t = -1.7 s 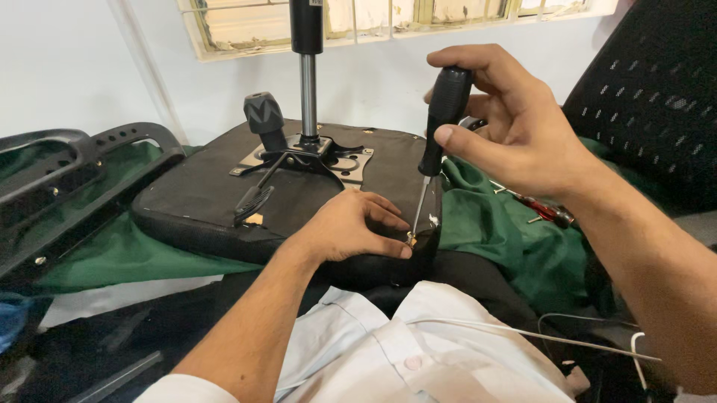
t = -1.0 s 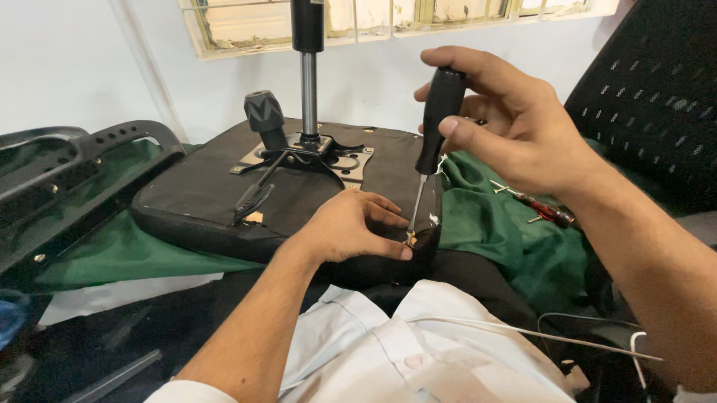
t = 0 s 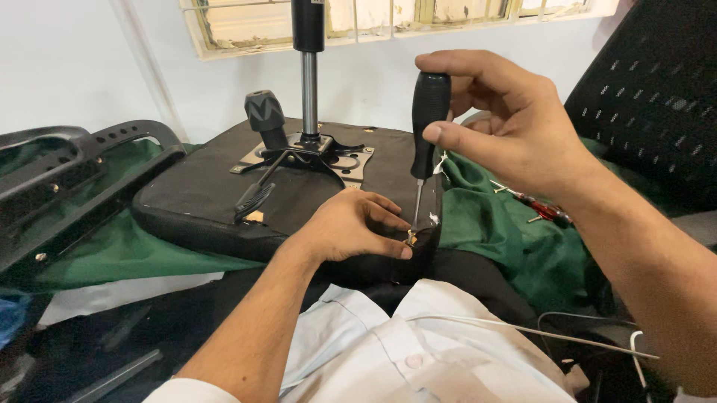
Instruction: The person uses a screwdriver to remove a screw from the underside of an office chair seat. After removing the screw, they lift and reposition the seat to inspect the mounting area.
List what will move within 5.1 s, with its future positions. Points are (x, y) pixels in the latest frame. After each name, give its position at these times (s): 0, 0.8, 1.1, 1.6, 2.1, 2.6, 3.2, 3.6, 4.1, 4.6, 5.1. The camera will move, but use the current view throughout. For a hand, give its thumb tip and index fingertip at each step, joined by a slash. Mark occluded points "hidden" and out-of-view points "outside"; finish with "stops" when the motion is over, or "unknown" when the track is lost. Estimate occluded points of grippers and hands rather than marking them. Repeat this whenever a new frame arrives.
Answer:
black-handled screwdriver: (426, 142) (427, 135) (433, 135) (430, 137) (425, 138) (438, 142) stops
left hand: (403, 259)/(403, 229) (403, 257)/(403, 227) (404, 258)/(405, 227) (403, 258)/(403, 229) (404, 257)/(403, 229) (406, 252)/(403, 229) (405, 245)/(405, 231) stops
right hand: (429, 135)/(416, 60) (452, 118)/(438, 57) (450, 123)/(439, 59) (450, 123)/(431, 55) (467, 104)/(433, 61) (456, 115)/(450, 72) (465, 113)/(437, 68) (460, 118)/(436, 76) (452, 117)/(433, 75) (447, 129)/(431, 76) (444, 142)/(432, 75)

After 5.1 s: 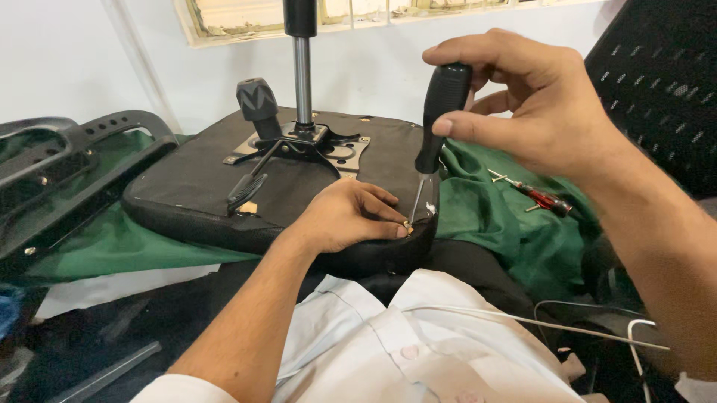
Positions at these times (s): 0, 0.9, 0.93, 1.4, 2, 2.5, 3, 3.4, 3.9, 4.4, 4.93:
left hand: (399, 236)/(402, 220) (395, 232)/(400, 221) (393, 231)/(400, 220) (383, 225)/(395, 216) stops
right hand: (441, 130)/(428, 60) (466, 111)/(440, 52) (459, 112)/(436, 52) (464, 97)/(436, 41) (455, 110)/(440, 56) (467, 99)/(447, 52) (464, 105)/(436, 53) (443, 110)/(427, 53) (440, 109)/(422, 53) (450, 108)/(428, 53) (460, 107)/(436, 52)

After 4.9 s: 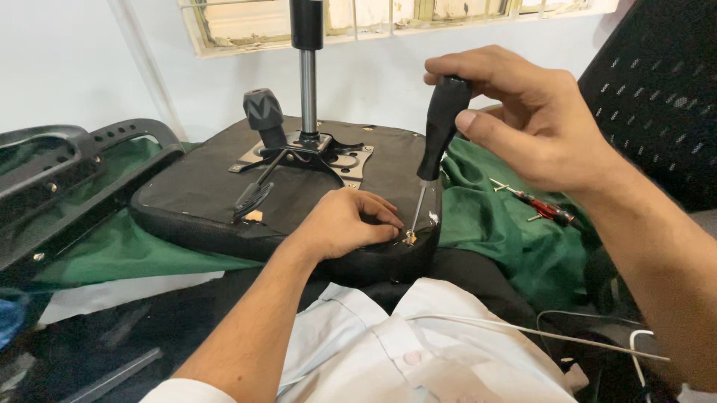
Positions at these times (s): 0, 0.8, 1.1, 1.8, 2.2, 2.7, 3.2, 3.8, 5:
left hand: (390, 235)/(395, 225) (394, 231)/(395, 223) (406, 244)/(405, 229) (405, 242)/(406, 228) (406, 244)/(408, 227) (383, 226)/(391, 213) (391, 234)/(393, 228) stops
right hand: (462, 121)/(439, 69) (448, 125)/(430, 69) (448, 119)/(431, 60) (451, 113)/(434, 58) (450, 115)/(435, 60) (469, 118)/(441, 66) (469, 119)/(448, 72) (454, 120)/(433, 71) (454, 124)/(440, 73)

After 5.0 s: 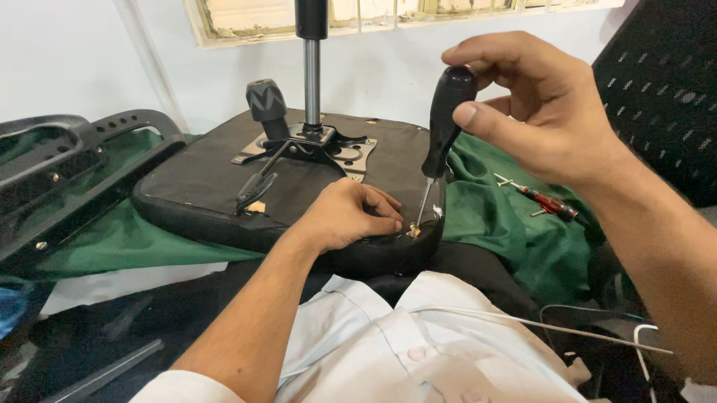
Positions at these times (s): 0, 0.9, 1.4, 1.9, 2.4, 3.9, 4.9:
right hand: (460, 116)/(447, 62) (481, 114)/(449, 74) (475, 116)/(448, 75) (463, 114)/(441, 73) (461, 119)/(446, 78) (465, 120)/(444, 70) (471, 114)/(451, 67)

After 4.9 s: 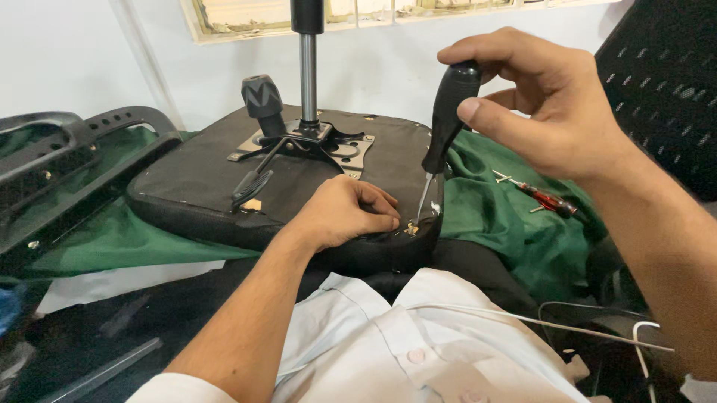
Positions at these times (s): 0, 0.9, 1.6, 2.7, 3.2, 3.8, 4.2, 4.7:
left hand: (392, 226)/(392, 222) (394, 235)/(402, 222) (394, 233)/(401, 221) (410, 236)/(413, 223) (385, 218)/(396, 212) (390, 224)/(391, 220) (390, 227)/(393, 221) (404, 233)/(406, 221)
right hand: (470, 109)/(450, 62) (471, 109)/(452, 61) (459, 114)/(444, 64) (448, 111)/(426, 58) (454, 118)/(438, 63) (466, 108)/(442, 60) (470, 111)/(437, 62) (459, 124)/(439, 68)

